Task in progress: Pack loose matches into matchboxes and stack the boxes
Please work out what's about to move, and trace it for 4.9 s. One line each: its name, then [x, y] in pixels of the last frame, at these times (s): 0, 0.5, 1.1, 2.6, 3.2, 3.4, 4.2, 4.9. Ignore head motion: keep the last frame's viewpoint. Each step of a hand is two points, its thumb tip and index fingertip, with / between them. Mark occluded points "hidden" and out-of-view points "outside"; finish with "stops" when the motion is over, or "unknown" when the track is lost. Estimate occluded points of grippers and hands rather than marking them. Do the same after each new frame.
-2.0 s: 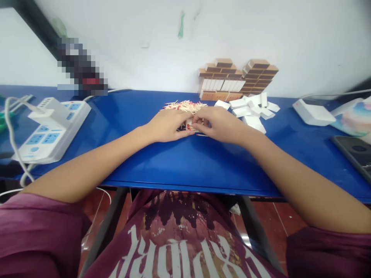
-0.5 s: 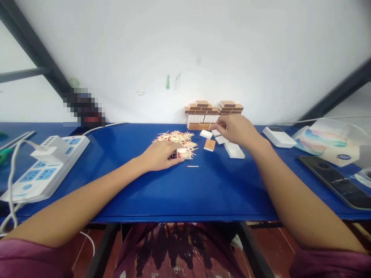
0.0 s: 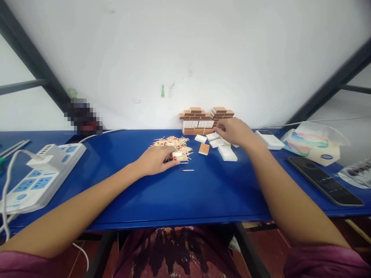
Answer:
left hand: [179, 162]/[172, 160] [180, 159]/[174, 153] [179, 158]/[173, 153] [181, 162]/[177, 156] [182, 163]/[174, 159] [181, 162]/[175, 157] [178, 157]/[174, 151] [180, 160]/[178, 151]
right hand: [217, 129]/[218, 132] [200, 136]/[207, 141] [183, 156]/[194, 160] [182, 156]/[185, 158] [181, 160]/[184, 162] [181, 156]/[185, 160] [191, 171]/[194, 173] [186, 152]/[188, 154]

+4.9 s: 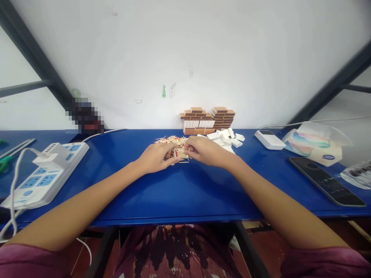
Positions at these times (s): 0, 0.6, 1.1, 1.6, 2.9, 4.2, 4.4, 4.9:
white matchbox tray: [180, 153] [181, 152] [182, 152] [181, 147] [179, 144] [179, 145] stops
left hand: [181, 159]/[179, 150] [183, 160]/[179, 153] [178, 159]/[179, 156] [184, 155]/[180, 148] [178, 150]/[177, 142] [179, 151]/[176, 142] [179, 151]/[178, 143] [181, 154]/[179, 147]
right hand: [187, 152]/[189, 154] [180, 149]/[184, 148] [180, 150]/[183, 152] [188, 140]/[190, 141] [183, 140]/[187, 143] [187, 144]/[189, 145] [185, 145]/[187, 146] [184, 148]/[187, 149]

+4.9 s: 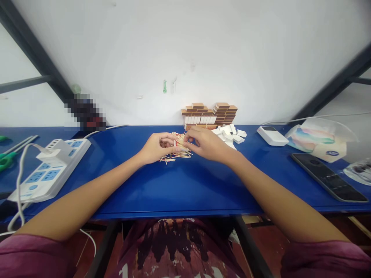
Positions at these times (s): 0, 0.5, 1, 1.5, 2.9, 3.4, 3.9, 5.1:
white matchbox tray: [180, 143] [181, 143] [181, 145] [181, 144] [174, 133] [176, 136] [182, 144] [181, 145]
left hand: [182, 150]/[180, 144] [182, 150]/[180, 144] [183, 154]/[183, 144] [182, 151]/[181, 143] [175, 137]/[172, 131] [176, 139]/[173, 134] [182, 151]/[180, 142] [183, 153]/[181, 143]
right hand: [185, 144]/[187, 145] [186, 142]/[188, 144] [181, 148]/[184, 149] [184, 145]/[188, 147] [186, 137]/[188, 138] [185, 158]/[189, 158] [185, 141]/[189, 142] [184, 145]/[188, 148]

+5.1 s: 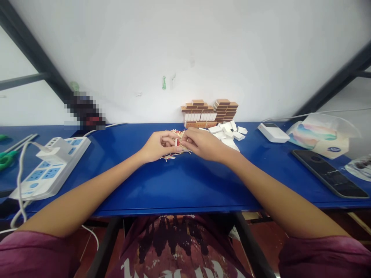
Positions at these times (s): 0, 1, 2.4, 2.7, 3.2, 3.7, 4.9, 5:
white matchbox tray: [181, 142] [181, 139] [181, 140] [181, 140] [183, 144] [173, 130] [180, 139] [181, 140]
left hand: [182, 151]/[181, 141] [182, 145]/[178, 137] [182, 146]/[179, 138] [182, 148]/[180, 138] [183, 152]/[181, 141] [173, 135]/[170, 127] [181, 148]/[179, 138] [181, 148]/[178, 138]
right hand: [184, 143]/[187, 145] [189, 136]/[186, 138] [184, 139]/[186, 141] [184, 141]/[187, 143] [184, 137]/[184, 137] [188, 138]/[195, 142] [184, 140]/[186, 141] [184, 139]/[186, 141]

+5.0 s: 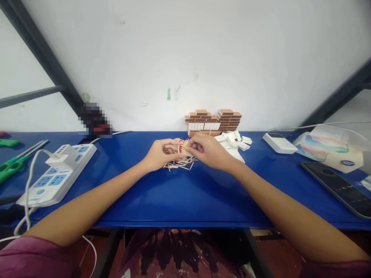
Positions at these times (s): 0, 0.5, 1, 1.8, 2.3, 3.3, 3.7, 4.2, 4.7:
white matchbox tray: [184, 149] [183, 148] [179, 144] [183, 149] [181, 144] [179, 141] [179, 141] [179, 142] [177, 146]
orange matchbox sleeve: hidden hidden hidden hidden [209, 150] [208, 149] [193, 141] [192, 141] [184, 144]
left hand: [184, 157]/[182, 147] [181, 155]/[179, 144] [179, 151]/[176, 142] [184, 158]/[181, 146] [180, 149]/[178, 140] [178, 146]/[175, 138] [179, 146]/[176, 137] [178, 147]/[176, 138] [184, 157]/[181, 144]
right hand: [188, 148]/[190, 150] [191, 142]/[191, 144] [193, 166]/[193, 167] [187, 152]/[190, 154] [224, 131]/[224, 133] [208, 155]/[205, 148] [190, 149]/[189, 142] [189, 148]/[187, 140] [179, 146]/[176, 135]

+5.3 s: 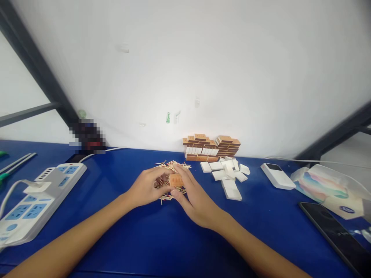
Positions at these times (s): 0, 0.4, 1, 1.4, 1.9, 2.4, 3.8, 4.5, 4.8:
orange matchbox sleeve: [176, 181] [172, 149] [180, 153] stops
white matchbox tray: [206, 167] [206, 167] [207, 166] [193, 163] [169, 172] [171, 175] [178, 184] [175, 180] [174, 178]
left hand: [174, 186]/[174, 175] [171, 154]/[168, 148] [174, 152]/[172, 145] [167, 174]/[167, 163] [168, 180]/[170, 167] [169, 182]/[168, 169] [178, 193]/[178, 180] [175, 187]/[174, 174] [173, 184]/[172, 172]
right hand: [173, 192]/[173, 165] [196, 165]/[196, 157] [205, 167]/[210, 167] [200, 169]/[200, 171] [189, 176]/[192, 175] [186, 178]/[193, 182] [183, 184]/[184, 182] [182, 178]/[185, 181] [183, 179]/[185, 183]

